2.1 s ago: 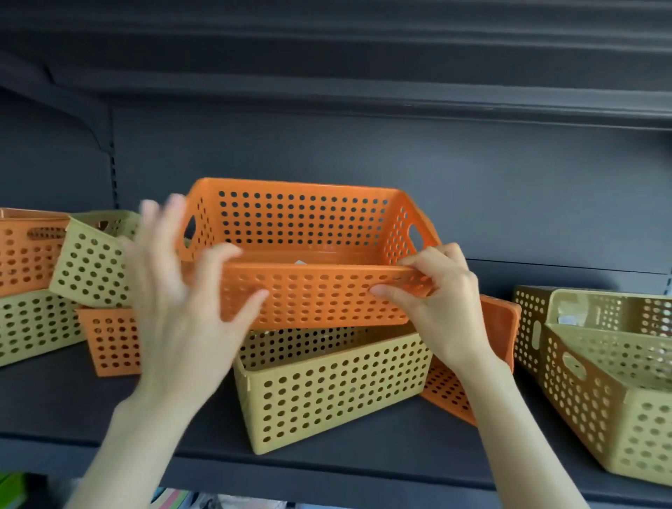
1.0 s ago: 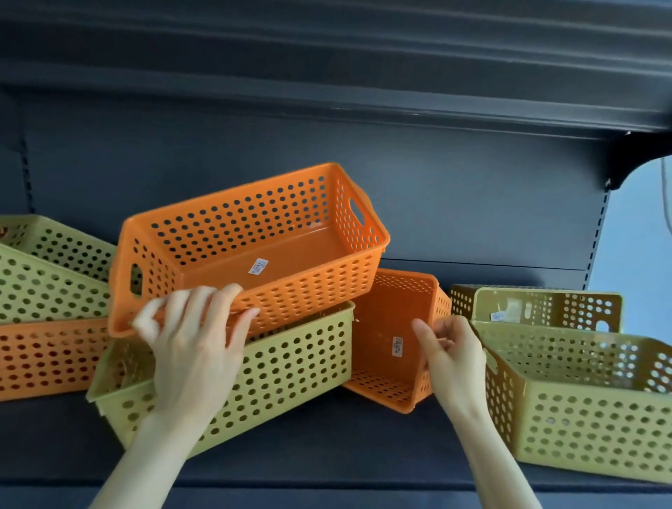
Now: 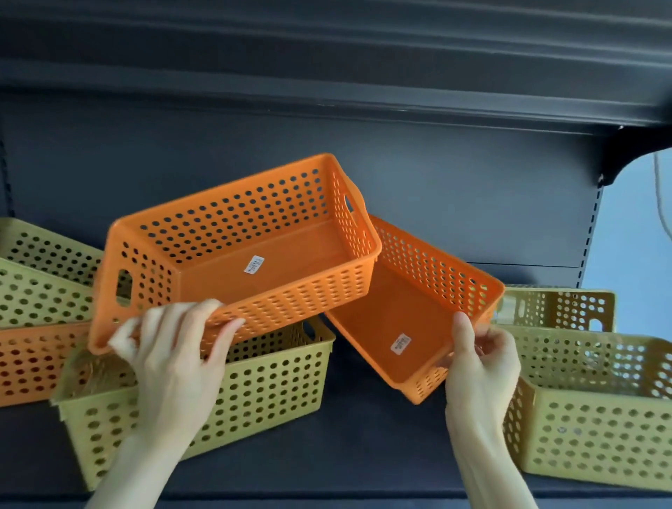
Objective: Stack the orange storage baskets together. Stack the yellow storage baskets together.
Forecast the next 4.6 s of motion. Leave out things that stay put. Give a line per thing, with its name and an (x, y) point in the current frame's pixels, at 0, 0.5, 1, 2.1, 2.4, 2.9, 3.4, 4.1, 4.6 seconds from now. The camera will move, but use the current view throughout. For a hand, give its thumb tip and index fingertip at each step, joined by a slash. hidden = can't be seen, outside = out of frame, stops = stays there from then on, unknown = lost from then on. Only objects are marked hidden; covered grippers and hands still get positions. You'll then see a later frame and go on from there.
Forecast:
orange perforated basket: (242, 257) (372, 280) (411, 288) (390, 329) (391, 335) (384, 333) stops
orange perforated basket: (410, 310) (400, 392) (403, 390) (402, 395) (398, 399) (390, 397) (383, 393) stops
yellow perforated basket: (593, 404) (593, 404) (593, 404) (593, 404) (593, 404) (593, 404) (593, 404) outside outside
left hand: (244, 313)/(214, 299) (340, 307)/(331, 285) (355, 287)/(352, 260) (396, 363)/(367, 319) (379, 366)/(350, 328) (373, 362)/(346, 335) (539, 397)/(528, 387) (548, 304)/(545, 303) (486, 290)/(480, 288)
right hand: (463, 309)/(464, 327) (458, 366)/(449, 372) (454, 356)/(496, 303) (430, 346)/(471, 307) (417, 363)/(445, 332) (424, 363)/(447, 323) (630, 392)/(628, 385) outside outside

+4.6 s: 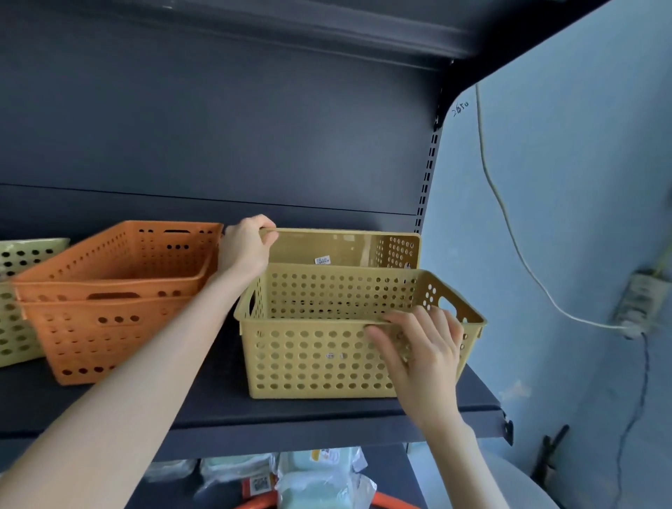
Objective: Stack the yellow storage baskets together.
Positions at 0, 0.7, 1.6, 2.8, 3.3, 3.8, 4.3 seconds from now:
yellow perforated basket: (352, 334) (352, 333) (330, 333) (330, 333) (338, 339) (358, 328) (23, 244)
yellow perforated basket: (336, 252) (337, 208) (356, 186) (336, 272) (336, 279) (352, 254) (131, 129)
left hand: (273, 228)/(272, 226) (264, 164)/(257, 167) (208, 83)/(202, 87) (297, 240)/(269, 283) (302, 306)/(268, 275) (311, 325)/(245, 257) (28, 253)/outside
right hand: (375, 319)/(384, 317) (374, 320)/(382, 318) (402, 271)/(494, 222) (393, 272)/(421, 266) (374, 311)/(397, 279) (404, 304)/(470, 247) (218, 223)/(353, 125)

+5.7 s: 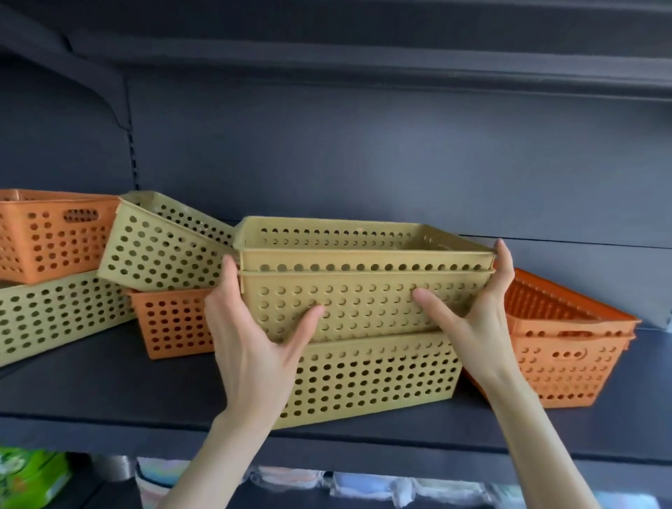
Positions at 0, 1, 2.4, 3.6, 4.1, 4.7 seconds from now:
yellow perforated basket: (362, 302) (331, 334) (343, 332) stops
yellow perforated basket: (362, 249) (334, 294) (344, 307) stops
yellow perforated basket: (168, 247) (168, 247) (202, 255) (195, 181) (350, 220) (339, 278)
left hand: (319, 305)/(231, 255) (267, 311)/(234, 291) (132, 225)/(129, 195) (14, 213)/outside (242, 244)/(196, 178) (252, 298)/(223, 267)
right hand: (415, 294)/(493, 232) (351, 324)/(385, 303) (154, 232)/(182, 216) (202, 210)/(282, 147) (416, 251)/(502, 197) (379, 301)/(415, 274)

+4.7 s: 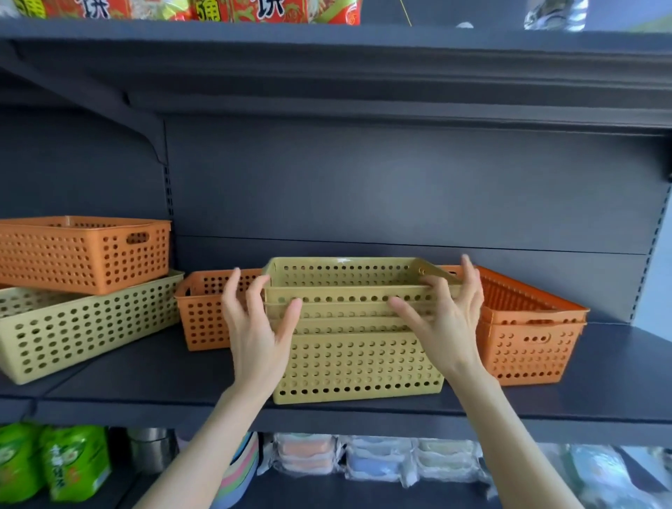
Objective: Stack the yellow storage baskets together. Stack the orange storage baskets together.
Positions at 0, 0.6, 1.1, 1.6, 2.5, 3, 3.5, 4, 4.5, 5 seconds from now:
orange perforated basket: (520, 299) (520, 299) (520, 299) (499, 297) (401, 209) (190, 188) (201, 195) (233, 197) (258, 245) (249, 248)
orange perforated basket: (523, 348) (523, 348) (523, 348) (549, 350) (517, 299) (92, 278) (130, 248) (171, 235) (203, 264) (207, 266)
yellow perforated basket: (357, 283) (359, 285) (374, 284) stops
left hand: (298, 298)/(271, 277) (340, 296)/(313, 284) (384, 315)/(367, 280) (491, 332)/(471, 313) (395, 237)/(311, 195) unknown
right hand: (390, 299)/(415, 279) (403, 304)/(421, 282) (480, 324)/(506, 293) (547, 339)/(561, 320) outside (217, 281)/(307, 182) (192, 241)/(235, 189) (206, 239)/(227, 208) (223, 248)/(251, 223) (222, 261)/(243, 243)

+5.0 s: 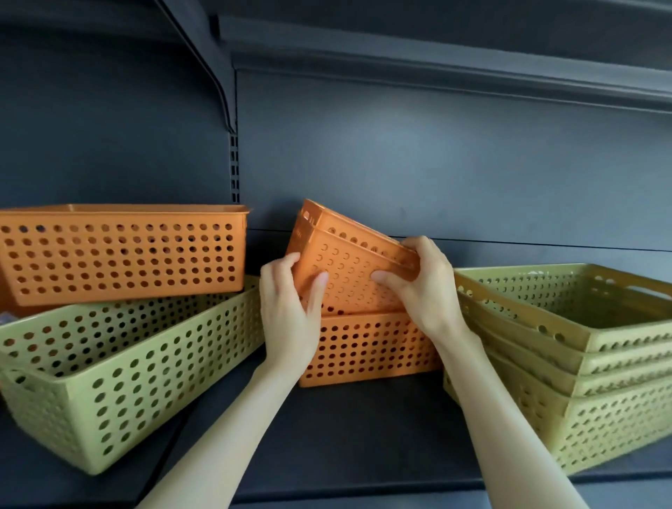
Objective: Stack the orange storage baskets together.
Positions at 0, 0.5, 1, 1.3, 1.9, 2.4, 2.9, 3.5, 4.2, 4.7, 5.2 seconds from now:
orange perforated basket: (362, 247) (373, 246) (361, 276) (355, 273) (348, 277) (347, 284) stops
orange perforated basket: (357, 278) (364, 278) (357, 300) (354, 299) (342, 301) stops
orange perforated basket: (368, 346) (370, 338) (359, 338) (353, 337) (343, 337) (349, 336) stops
orange perforated basket: (124, 254) (124, 254) (124, 254) (124, 254) (124, 254) (124, 254) (158, 244) (326, 211) (361, 240) (345, 261) (328, 258)
left hand: (324, 273)/(300, 252) (327, 296)/(295, 270) (319, 296)/(284, 259) (299, 288)/(277, 268) (292, 290)/(275, 266) (180, 250)/(167, 216) (143, 242)/(134, 209) (300, 216)/(287, 188) (343, 259)/(331, 233) (303, 248)/(297, 262) (292, 251)/(285, 254)
right hand: (370, 269)/(394, 245) (370, 268)/(383, 236) (348, 287)/(355, 272) (336, 282)/(343, 272) (339, 280)/(350, 266) (259, 249)/(266, 224) (222, 235)/(225, 215) (387, 223)/(399, 206) (390, 241)/(389, 228) (365, 254)/(358, 255) (349, 251)/(343, 251)

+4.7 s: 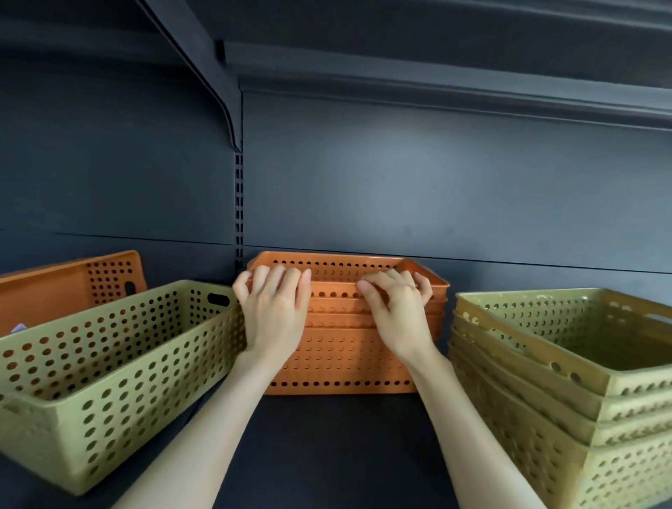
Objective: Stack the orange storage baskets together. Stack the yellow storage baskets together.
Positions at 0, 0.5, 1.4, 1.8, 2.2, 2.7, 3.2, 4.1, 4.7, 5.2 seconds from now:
orange perforated basket: (344, 281) (326, 279) (301, 279) stops
yellow perforated basket: (578, 451) (578, 451) (646, 467) (654, 474) outside (274, 432) (103, 309) (76, 317) (93, 322) (93, 346)
yellow perforated basket: (583, 425) (583, 425) (659, 410) outside outside (279, 355) (62, 235) (57, 269) (73, 262) (69, 306)
yellow perforated basket: (583, 399) (583, 399) (655, 387) outside outside (278, 307) (41, 203) (53, 242) (68, 235) (60, 280)
yellow perforated basket: (578, 338) (578, 338) (613, 336) (632, 340) (622, 325) (270, 203) (82, 154) (86, 209) (102, 205) (90, 248)
left hand: (301, 268)/(295, 282) (289, 271)/(282, 273) (645, 404)/(533, 353) outside/(552, 367) outside/(551, 407) outside outside outside (37, 307)/outside (14, 327)/outside
right hand: (364, 276)/(357, 276) (347, 272)/(342, 272) outside outside outside (437, 360)/(515, 242) (107, 236)/(265, 150) (107, 282)/(167, 230) (83, 281)/(161, 210) (77, 310)/(164, 240)

